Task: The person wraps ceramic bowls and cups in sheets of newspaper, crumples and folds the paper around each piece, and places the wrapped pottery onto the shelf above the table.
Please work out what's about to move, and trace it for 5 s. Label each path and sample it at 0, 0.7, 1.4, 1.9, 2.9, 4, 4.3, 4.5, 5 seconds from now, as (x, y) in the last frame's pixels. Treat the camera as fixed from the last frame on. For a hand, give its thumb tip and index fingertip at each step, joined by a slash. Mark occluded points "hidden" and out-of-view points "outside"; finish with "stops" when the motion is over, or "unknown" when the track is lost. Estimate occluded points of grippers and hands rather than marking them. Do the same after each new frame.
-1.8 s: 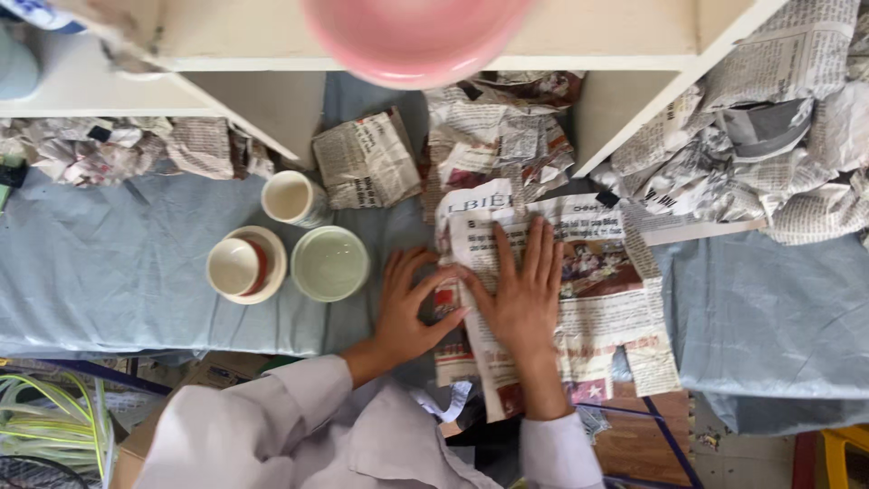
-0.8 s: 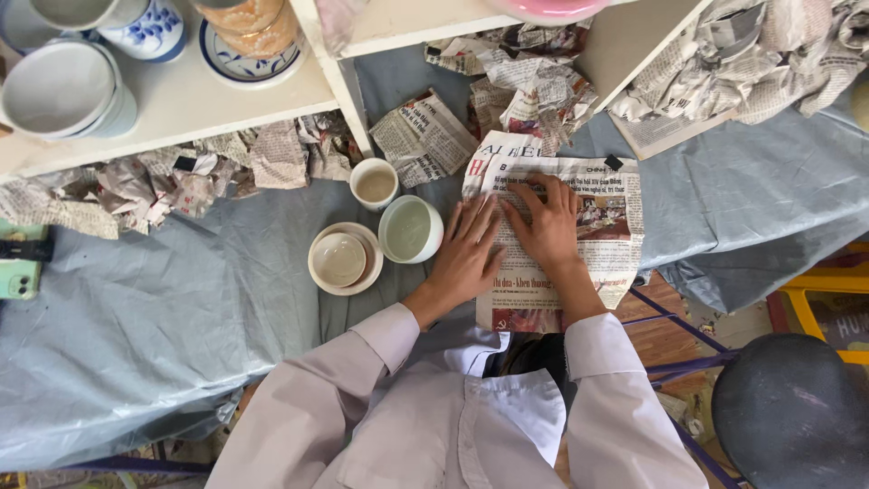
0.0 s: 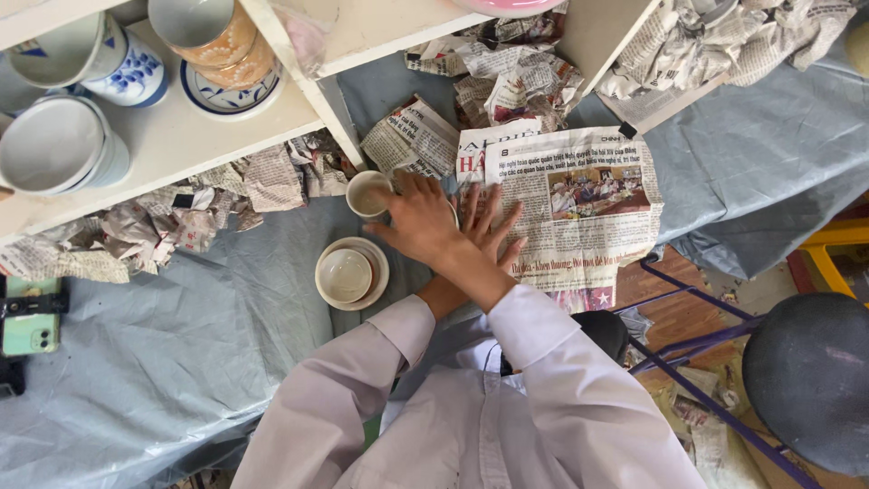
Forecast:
pale green ceramic cup: (432, 211) (423, 230) (556, 215) (549, 213) (479, 232) (469, 230) (471, 237) (473, 247) (472, 251)
newspaper sheet with red headline and black tape: (568, 215) (568, 215) (550, 233) (550, 229) (514, 259) (508, 246) (508, 249) (504, 258) (508, 261)
left hand: (526, 240)/(527, 194) (517, 254)/(518, 208) (503, 237)/(473, 179) (495, 226)/(469, 180) (444, 241)/(456, 223) (445, 232)/(453, 212) (444, 237)/(456, 218) (449, 230)/(461, 220) (450, 237)/(463, 207)
right hand: (368, 229)/(370, 188) (454, 264)/(460, 216) (537, 254)/(565, 240) (536, 253)/(565, 236) (473, 272)/(512, 217) (473, 267)/(501, 216) (469, 273)/(503, 221) (478, 282)/(504, 227) (590, 285)/(637, 281)

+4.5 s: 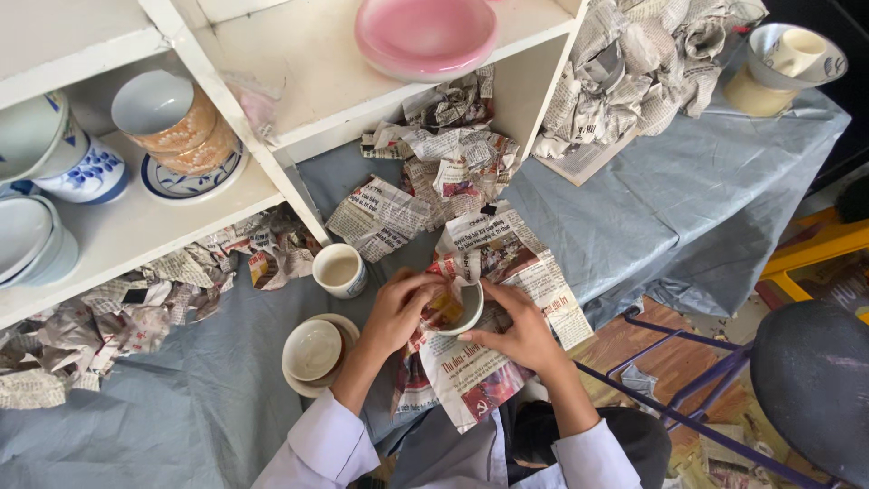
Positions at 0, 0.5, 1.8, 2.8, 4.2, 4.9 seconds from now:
newspaper sheet with red headline and black tape: (489, 312) (494, 317) (477, 309) (489, 290) (486, 268) (487, 276)
left hand: (428, 291)/(438, 279) (431, 300)/(439, 269) (445, 309)/(445, 256) (467, 332)/(466, 287) (466, 301)/(456, 265) (468, 317)/(470, 309)
right hand: (466, 339)/(482, 278) (579, 321)/(624, 309) (454, 382)/(453, 311) (474, 321)/(477, 298) (480, 278)/(475, 271) (475, 325)/(476, 315)

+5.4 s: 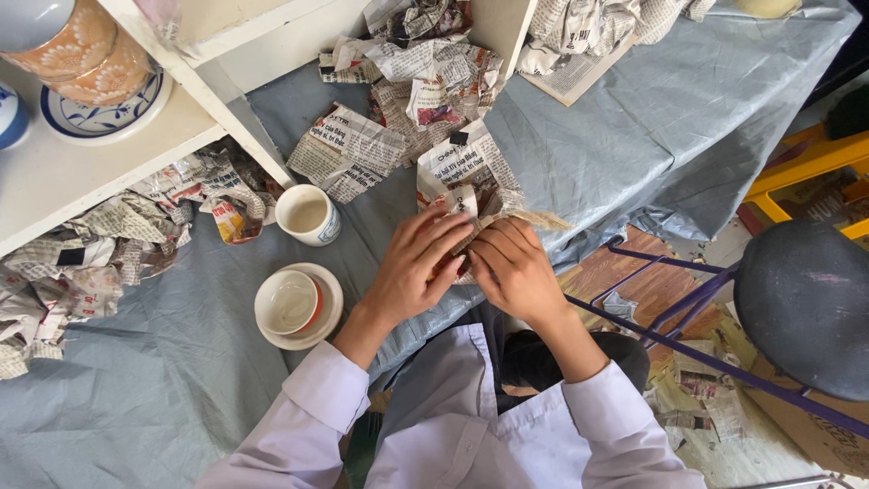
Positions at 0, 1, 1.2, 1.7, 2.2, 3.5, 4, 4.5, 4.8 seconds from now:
newspaper sheet with red headline and black tape: (468, 204) (466, 206) (463, 214) (494, 223) (473, 251) (452, 268) (450, 270) (406, 220) (413, 223)
left hand: (459, 259)/(463, 236) (473, 282)/(463, 244) (474, 281)/(456, 264) (478, 293)/(469, 276) (469, 292)/(468, 274) (443, 234)/(450, 249) (427, 243)/(433, 245) (390, 213)/(405, 188) (377, 214)/(401, 193)
right hand: (473, 259)/(473, 246) (465, 261)/(460, 235) (529, 205)/(532, 173) (518, 221)/(488, 217) (466, 240)/(465, 224) (469, 243)/(479, 260) (476, 231)/(469, 255) (416, 222)/(424, 226) (408, 150)/(414, 94)

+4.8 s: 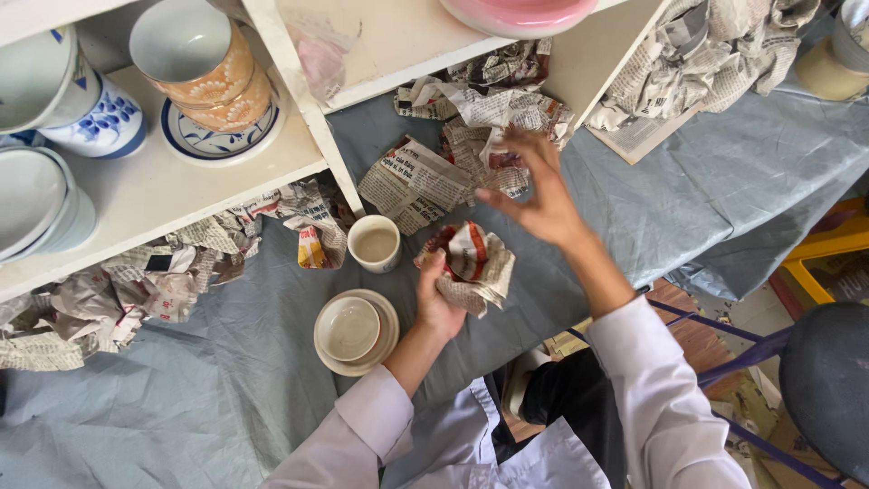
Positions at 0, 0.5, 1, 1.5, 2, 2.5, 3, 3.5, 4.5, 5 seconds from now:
newspaper sheet with red headline and black tape: (468, 265) (479, 278) (465, 268) (469, 282) (460, 279) (474, 285) (468, 289) (463, 274) (496, 275) (469, 274)
crumpled newspaper wad: (505, 129) (501, 129) (482, 152) (508, 219) (472, 195) (494, 214) (468, 273) (462, 262) hidden hidden
left hand: (438, 253)/(458, 232) (446, 269)/(463, 241) (425, 263)/(447, 237) (467, 269)/(458, 230) (440, 254)/(460, 240) (460, 269)/(477, 248) (439, 258)/(472, 242) (439, 249)/(471, 234) (491, 281)/(474, 248) (449, 252)/(451, 266)
right hand: (481, 198)/(494, 146) (504, 154)/(502, 124) (507, 226)/(515, 212) (500, 282)/(478, 261) (473, 277)/(482, 244) (490, 296)/(542, 203) (448, 341)/(469, 294) (434, 323)/(462, 267) (536, 248)/(511, 248) (495, 259)/(500, 242)

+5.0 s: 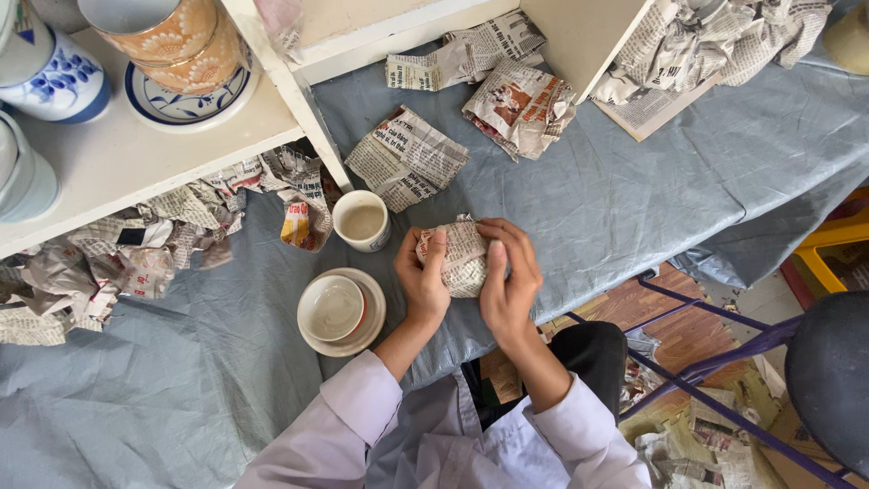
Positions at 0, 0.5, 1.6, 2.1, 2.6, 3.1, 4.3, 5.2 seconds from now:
newspaper sheet with red headline and black tape: (459, 257) (471, 269) (368, 86) (361, 89) stops
folded newspaper piece with black text: (406, 158) (406, 158) (406, 158) (406, 158) (408, 138) (436, 133) (427, 153) (427, 153)
left hand: (438, 233)/(441, 248) (454, 246)/(450, 266) (462, 229)/(450, 213) (454, 223)/(449, 212) (434, 207)/(434, 200) (448, 209)/(451, 202) (463, 221)/(455, 205) (466, 222)/(458, 205)
right hand: (485, 241)/(492, 224) (467, 248)/(479, 252) (346, 109)/(368, 57) (370, 142)/(366, 117) (404, 205)/(385, 163) (422, 174)/(422, 151) (440, 122)/(470, 79) (519, 3)/outside

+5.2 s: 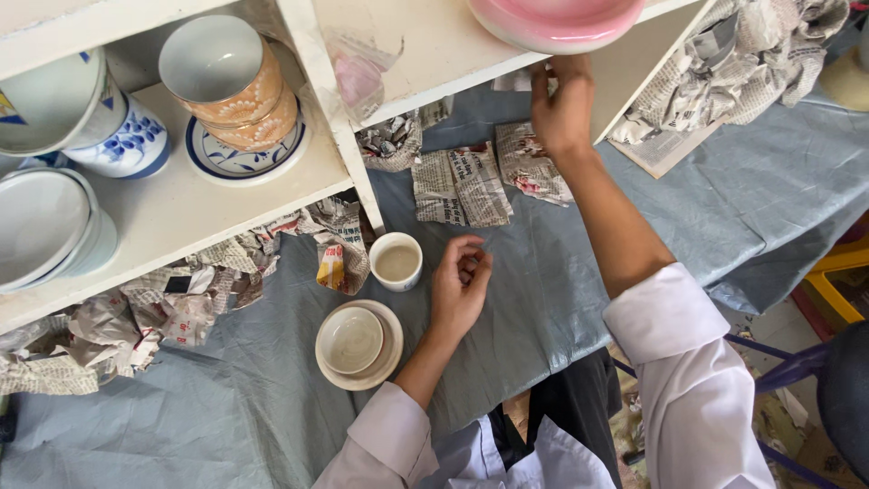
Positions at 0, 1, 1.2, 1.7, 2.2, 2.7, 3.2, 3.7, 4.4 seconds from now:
newspaper sheet with color photos and orange headline: hidden (515, 250) (552, 240) (556, 255) (560, 258) (571, 268) (513, 275) (544, 265) (554, 266)
left hand: (490, 259)/(482, 242) (463, 256)/(467, 245) (457, 251)/(457, 243) (467, 258)/(456, 242) (466, 257)/(451, 234) (497, 278)/(496, 260) (420, 300)/(450, 247) (459, 275)/(444, 232) (466, 258)/(447, 223)
right hand: (538, 59)/(535, 37) (566, 278)/(582, 259) (628, 310)/(642, 299) (619, 327)/(638, 315) (621, 335)/(635, 325) (616, 350)/(625, 356) (536, 381)/(537, 392) (546, 385)/(537, 388) (541, 327)/(552, 281)

